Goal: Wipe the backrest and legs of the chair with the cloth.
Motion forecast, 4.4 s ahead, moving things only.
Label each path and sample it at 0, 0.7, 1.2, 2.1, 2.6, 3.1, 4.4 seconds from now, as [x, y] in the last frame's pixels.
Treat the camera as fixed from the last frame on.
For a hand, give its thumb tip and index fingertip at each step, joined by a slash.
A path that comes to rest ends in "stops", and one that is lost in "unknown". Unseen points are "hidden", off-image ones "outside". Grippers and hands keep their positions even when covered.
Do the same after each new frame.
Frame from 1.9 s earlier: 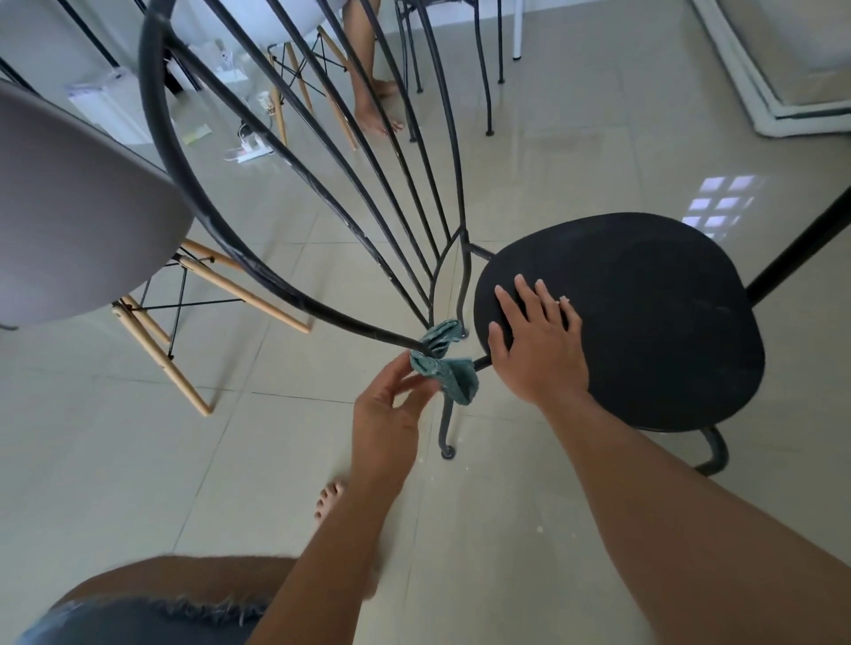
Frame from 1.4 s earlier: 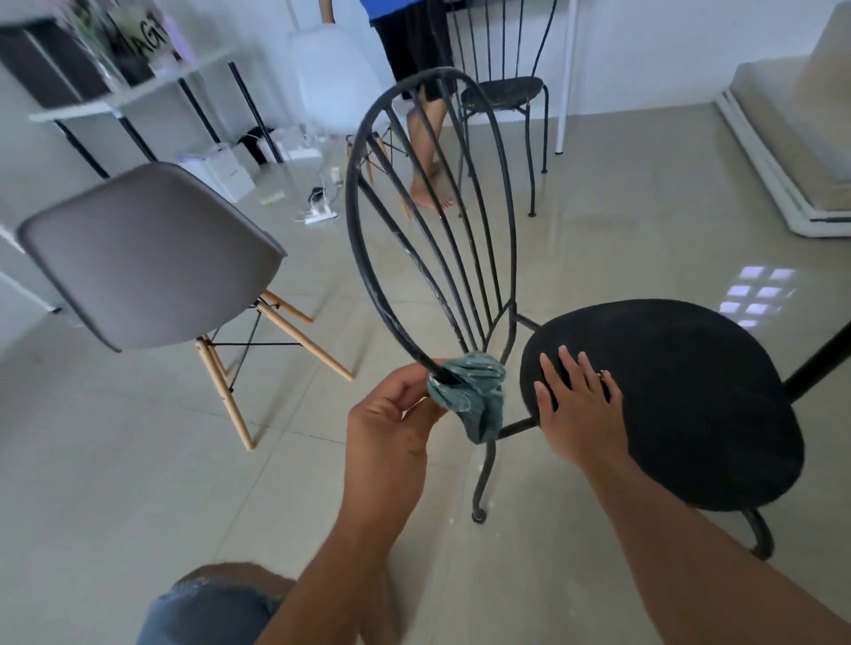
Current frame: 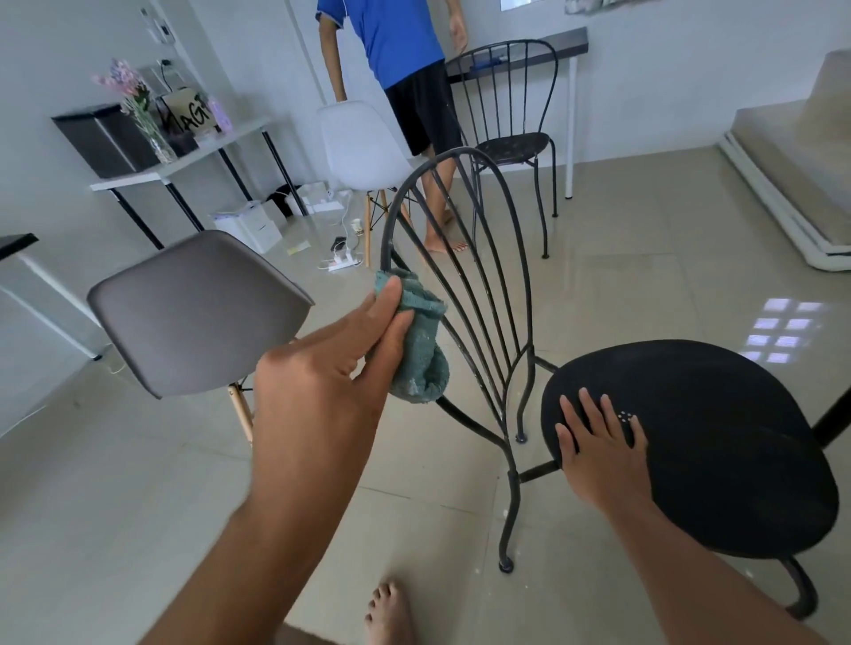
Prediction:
teal cleaning cloth: [416, 339] [425, 335] [412, 344] [445, 321] [458, 325] [501, 403] [509, 415]
left hand: [397, 324]/[387, 284] [408, 281]/[413, 288] [385, 357]/[422, 311] [438, 349]/[434, 301] [451, 352]/[443, 309] [487, 409]/[489, 378] [490, 425]/[513, 401]

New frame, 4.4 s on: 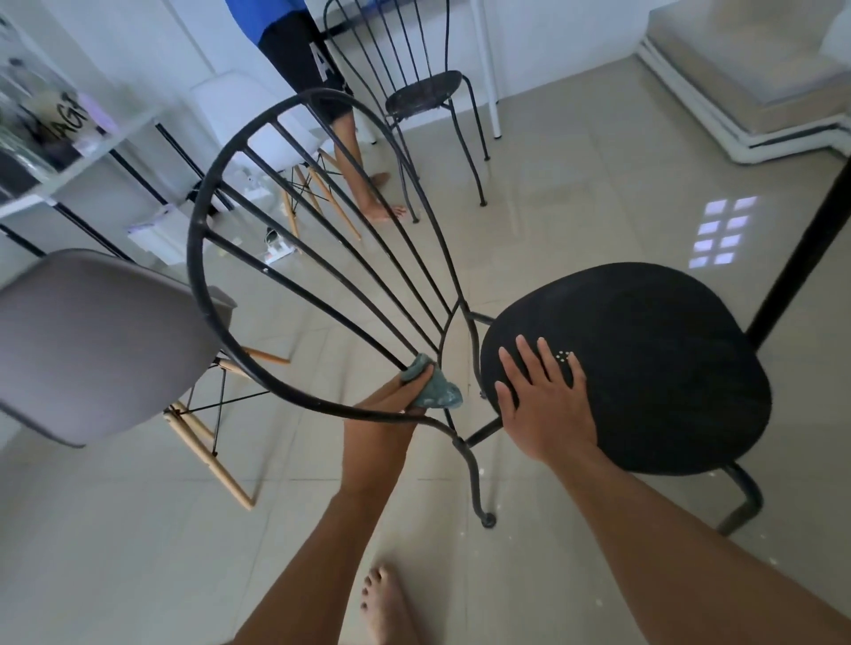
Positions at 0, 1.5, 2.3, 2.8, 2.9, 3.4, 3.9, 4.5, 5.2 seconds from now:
teal cleaning cloth: [433, 386] [441, 400] [286, 258] [329, 273] [358, 301] [289, 271] [294, 244] [320, 244] [434, 354]
left hand: [416, 400]/[433, 371] [426, 400]/[432, 401] [270, 271]/[263, 236] [313, 277]/[307, 242] [344, 304]/[342, 273] [292, 306]/[253, 291] [289, 256]/[281, 258] [316, 253]/[330, 260] [443, 367]/[437, 366]

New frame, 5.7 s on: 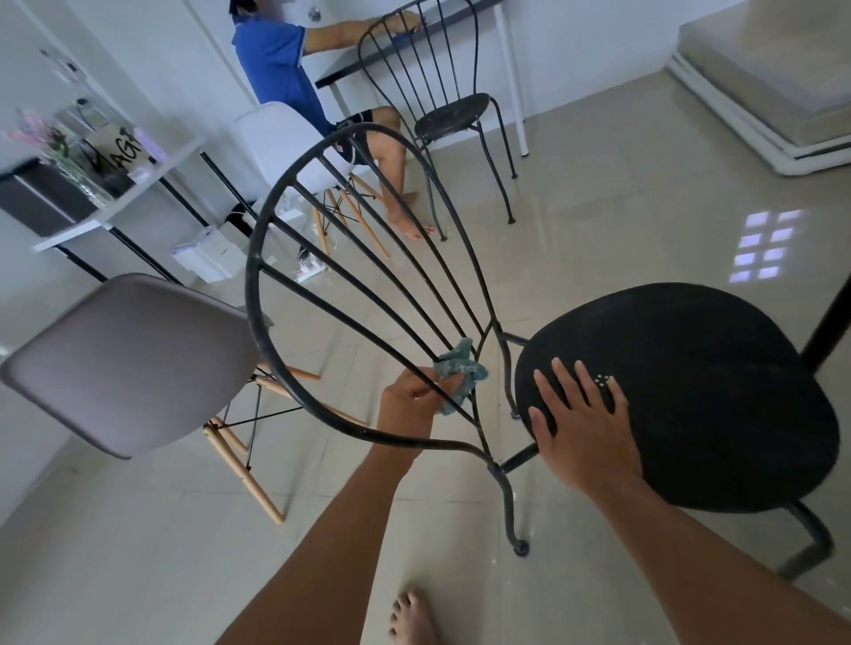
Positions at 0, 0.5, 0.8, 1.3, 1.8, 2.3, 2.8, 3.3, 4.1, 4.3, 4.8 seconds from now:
teal cleaning cloth: [460, 372] [327, 242] [325, 242] [355, 273] [413, 286] [473, 365] [433, 311] [322, 220] [437, 293] [463, 335] [467, 344]
left hand: [457, 377]/[457, 383] [309, 239]/[330, 222] [291, 247]/[310, 231] [335, 272]/[351, 270] [408, 289]/[412, 282] [466, 380]/[464, 375] [420, 311]/[432, 309] [294, 217]/[315, 212] [433, 287]/[430, 284] [455, 342]/[464, 332] [465, 348]/[474, 337]

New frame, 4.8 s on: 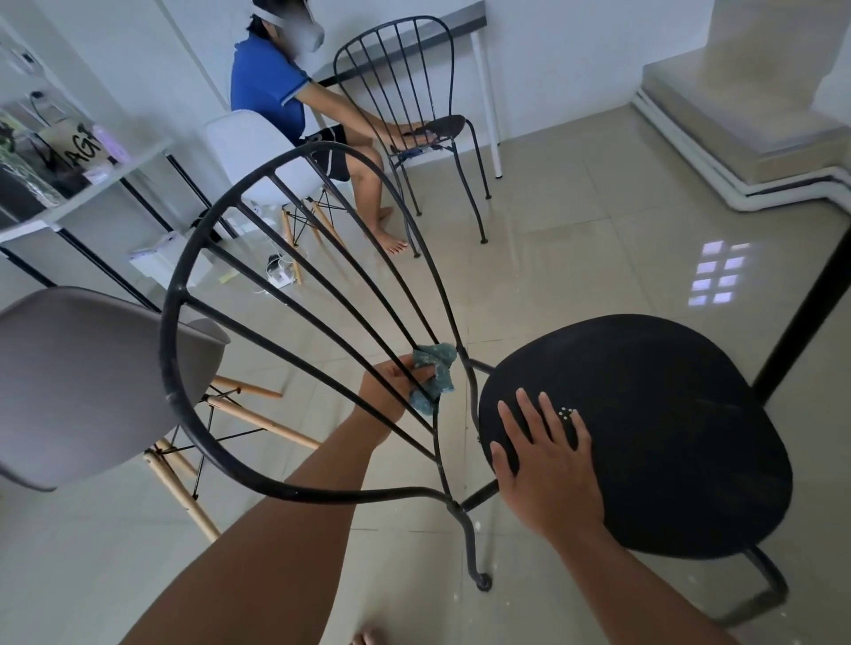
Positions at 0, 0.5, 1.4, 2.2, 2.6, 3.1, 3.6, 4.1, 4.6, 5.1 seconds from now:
teal cleaning cloth: [432, 374] [344, 243] [348, 234] [449, 358] [392, 342] [137, 165] [212, 263] [219, 386] [264, 462] [377, 500]
left hand: [430, 378]/[439, 366] [322, 237]/[341, 226] [333, 221]/[342, 216] [446, 361]/[457, 352] [380, 344]/[388, 340] [108, 168]/[141, 156] [187, 268]/[200, 246] [201, 439]/[199, 380] [272, 538]/[287, 480] [365, 575]/[409, 501]
right hand: [497, 444]/[506, 403] [497, 444]/[506, 402] [496, 443]/[505, 402] [497, 443]/[504, 400] [496, 443]/[504, 401] [503, 455]/[509, 408] [524, 506]/[524, 453] [526, 524]/[529, 461] [528, 529]/[532, 462] [533, 530]/[531, 462]

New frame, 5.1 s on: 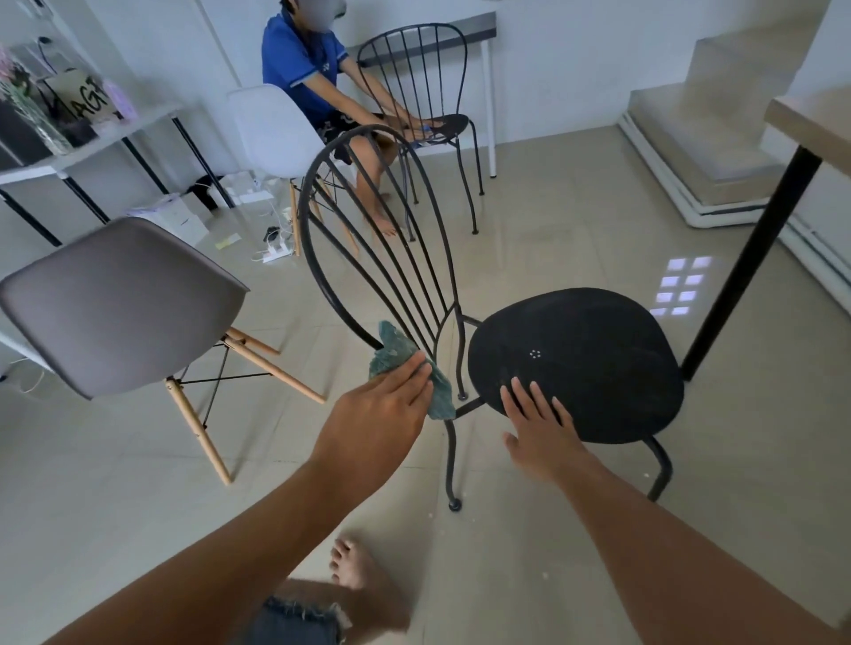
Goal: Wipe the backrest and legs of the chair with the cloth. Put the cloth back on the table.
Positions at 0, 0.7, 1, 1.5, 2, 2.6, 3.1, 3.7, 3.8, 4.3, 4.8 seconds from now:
teal cleaning cloth: [410, 368] [435, 380] [429, 383] [423, 395] [427, 386] [490, 380] [545, 360] [575, 367] [578, 359] [725, 247] outside
left hand: [398, 416]/[431, 369] [465, 412]/[468, 402] [466, 392]/[463, 375] [462, 389]/[462, 384] [459, 404]/[458, 397] [480, 371]/[474, 373] [532, 344]/[527, 336] [541, 351]/[534, 359] [543, 340]/[537, 348] [665, 254]/[668, 240] outside
right hand: [505, 428]/[507, 382] [504, 430]/[509, 384] [501, 432]/[509, 383] [499, 434]/[509, 384] [498, 434]/[510, 382] [521, 412]/[516, 384] [554, 370]/[552, 380] [601, 356]/[599, 374] [606, 345]/[602, 362] [761, 238]/[759, 239] outside

